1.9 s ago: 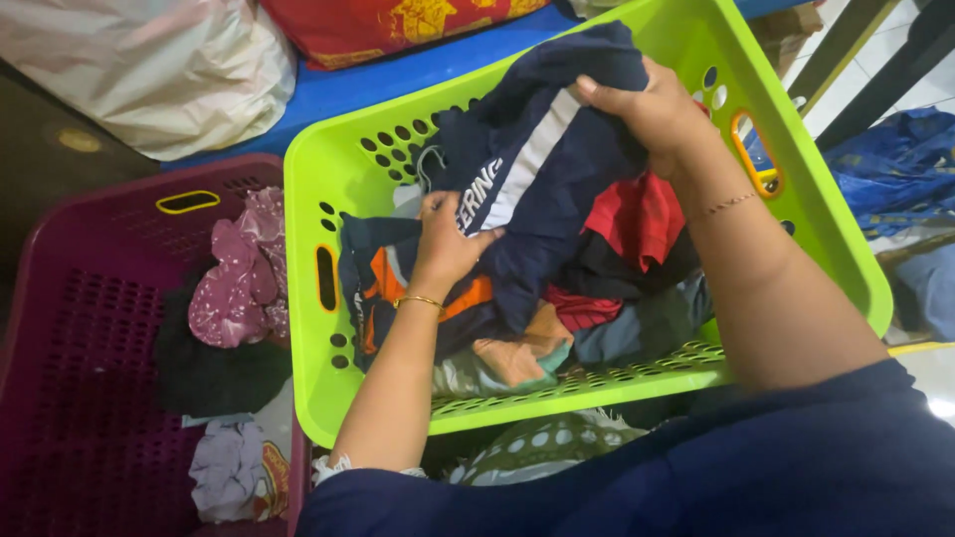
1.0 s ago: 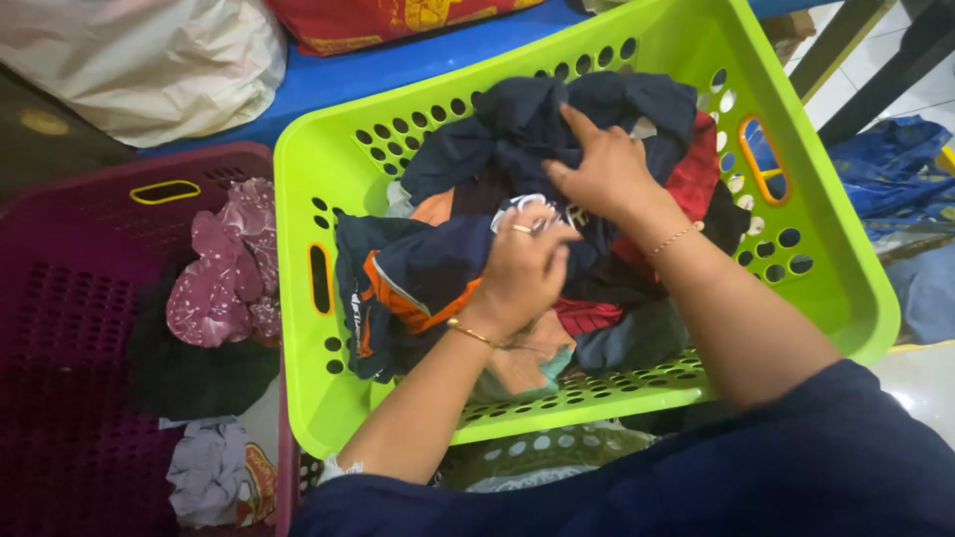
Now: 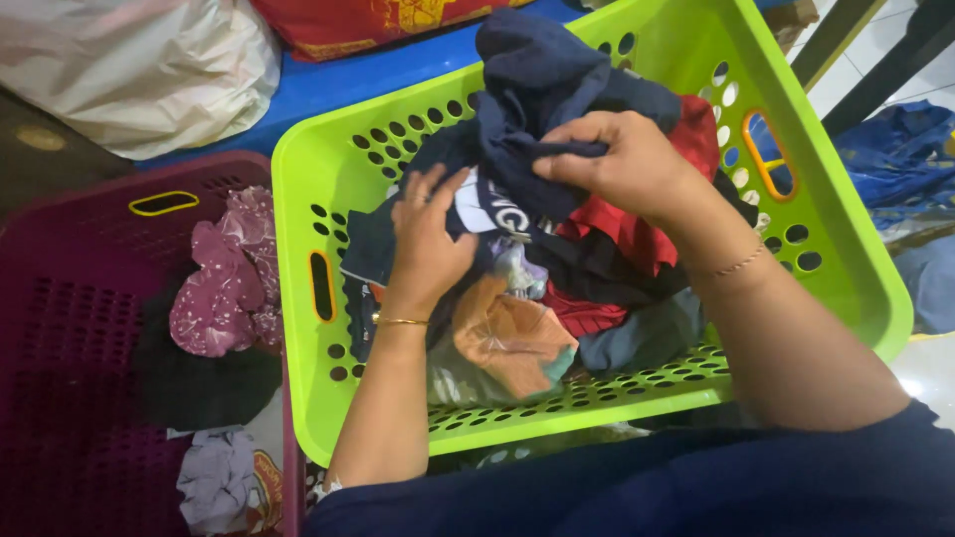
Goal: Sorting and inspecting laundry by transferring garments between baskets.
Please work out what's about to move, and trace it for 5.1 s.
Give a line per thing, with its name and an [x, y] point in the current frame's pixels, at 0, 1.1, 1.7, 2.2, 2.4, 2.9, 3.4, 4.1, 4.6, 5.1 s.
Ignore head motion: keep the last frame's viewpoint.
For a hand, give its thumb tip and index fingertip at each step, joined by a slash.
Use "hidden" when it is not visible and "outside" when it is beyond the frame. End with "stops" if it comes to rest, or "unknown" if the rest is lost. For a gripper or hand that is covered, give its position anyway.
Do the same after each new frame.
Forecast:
navy and orange work shirt: [515, 172] [498, 191] [509, 196] [513, 198] [520, 199] [522, 199] [520, 192] [507, 176] [497, 171] [506, 189]
left hand: [467, 236]/[466, 172] [420, 181]/[441, 159] [463, 187]/[476, 175] [503, 210]/[449, 196] [522, 222]/[478, 187] [481, 196]/[472, 175] [425, 185]/[420, 169] [380, 176]/[376, 167] [372, 183]/[366, 172] [381, 176]/[390, 161]
right hand: [537, 176]/[538, 151] [560, 172]/[548, 156] [560, 124]/[561, 137] [574, 115]/[565, 129] [574, 115]/[567, 129] [576, 111]/[564, 125] [589, 102]/[583, 115] [526, 257]/[527, 238] [557, 196]/[524, 146] [517, 279]/[536, 280]

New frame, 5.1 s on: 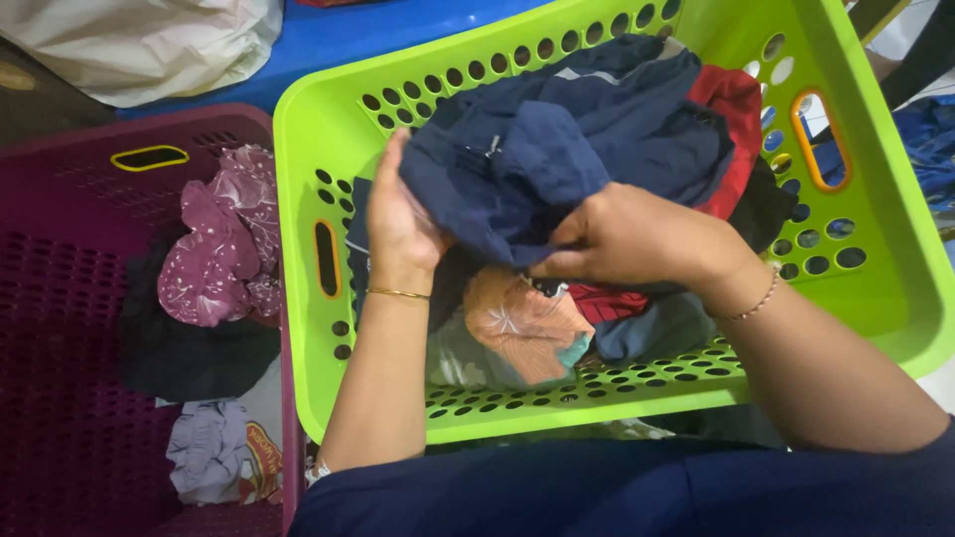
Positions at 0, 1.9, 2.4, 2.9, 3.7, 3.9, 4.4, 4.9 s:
navy and orange work shirt: [530, 164] [497, 151] [538, 175] [500, 160] [518, 197] [506, 209] [526, 220] [534, 217]
left hand: [392, 143]/[401, 127] [311, 66]/[323, 85] [431, 84]/[450, 70] [457, 199]/[468, 196] [246, 66]/[242, 30] [326, 156]/[341, 108] [381, 166]/[345, 114] [521, 152]/[501, 84]
right hand: [540, 263]/[558, 265] [579, 128]/[574, 119] [546, 240]/[560, 232] [609, 151]/[577, 109] [722, 111]/outside [660, 118]/[648, 102] [710, 114]/[662, 78] [650, 51]/[641, 26]

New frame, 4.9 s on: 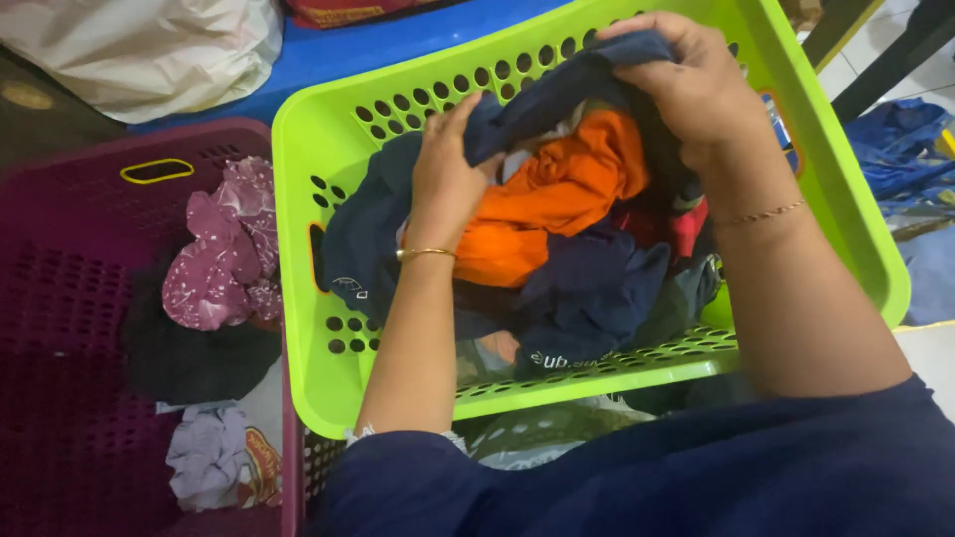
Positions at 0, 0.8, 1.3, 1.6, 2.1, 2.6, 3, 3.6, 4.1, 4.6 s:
navy and orange work shirt: [515, 216] [516, 220] [513, 227] [501, 235] [517, 235] [509, 233] [520, 230] stops
left hand: [501, 157]/[480, 95] [490, 115]/[543, 140] [521, 148]/[460, 107] [588, 215]/[571, 145] [508, 148]/[516, 147] [548, 173]/[517, 170] [502, 140]/[517, 150] [528, 165]/[516, 174] [545, 189]/[527, 160] [534, 194]/[499, 129]
right hand: [610, 60]/[601, 39] [554, 128]/[573, 153] [542, 120]/[539, 118] [557, 147]/[544, 131] [543, 188]/[527, 184] [522, 151]/[535, 132] [558, 132]/[546, 135] [541, 96]/[530, 107] [551, 103]/[568, 125] [569, 92]/[569, 104]

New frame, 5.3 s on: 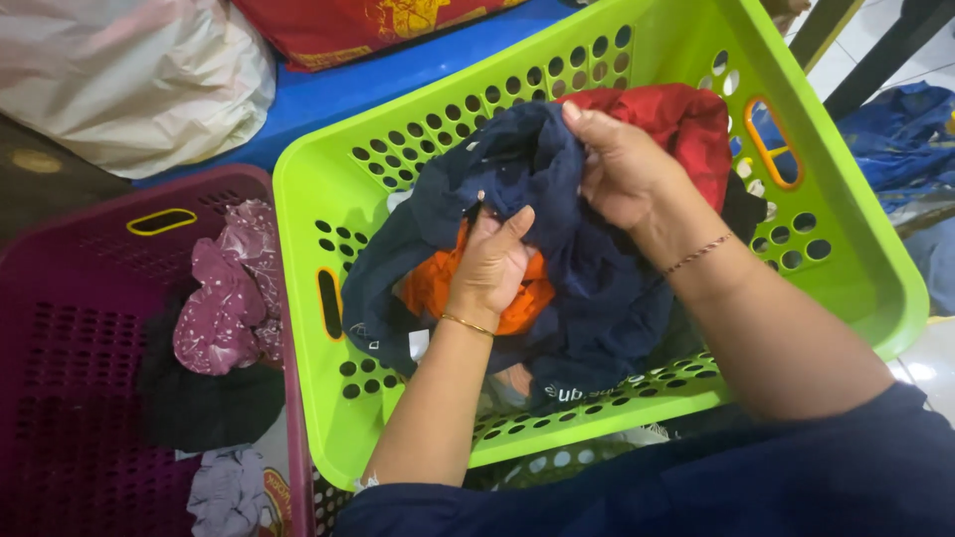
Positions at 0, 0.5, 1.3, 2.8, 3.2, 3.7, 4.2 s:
navy and orange work shirt: [530, 251] [528, 249] [529, 247] [524, 251] [534, 239] [542, 233] [525, 232]
left hand: [532, 211]/[519, 172] [549, 222]/[540, 194] [505, 196]/[526, 188] [521, 190]/[478, 148] [407, 166]/[401, 157] [526, 179]/[511, 149] [478, 208]/[473, 172]
right hand: [562, 109]/[562, 128] [568, 102]/[574, 104] [614, 123]/[600, 107] [563, 132]/[561, 109] [561, 114]/[599, 67] [575, 105]/[578, 99] [542, 122]/[553, 86]

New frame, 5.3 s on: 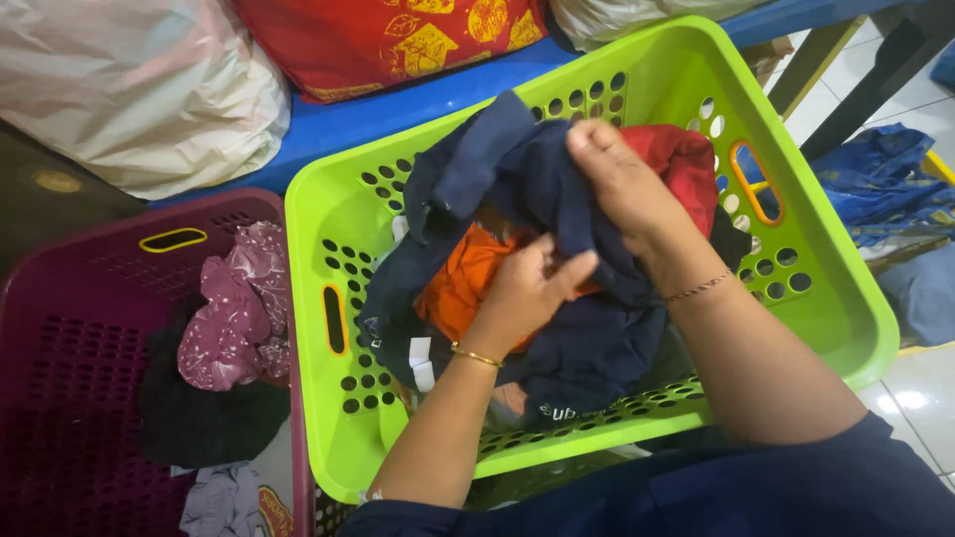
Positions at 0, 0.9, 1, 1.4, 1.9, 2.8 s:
navy and orange work shirt: [522, 246] [530, 237] [525, 231] [520, 242] [533, 221] [521, 238]
left hand: [599, 262]/[582, 264] [547, 205]/[510, 161] [553, 227]/[485, 160] [439, 197]/[424, 171] [424, 197]/[417, 148] [455, 170]/[435, 154]
right hand: [576, 135]/[574, 143] [617, 112]/[599, 108] [650, 98]/[615, 96] [561, 153]/[576, 118] [621, 102]/[601, 78] [535, 144]/[542, 148]

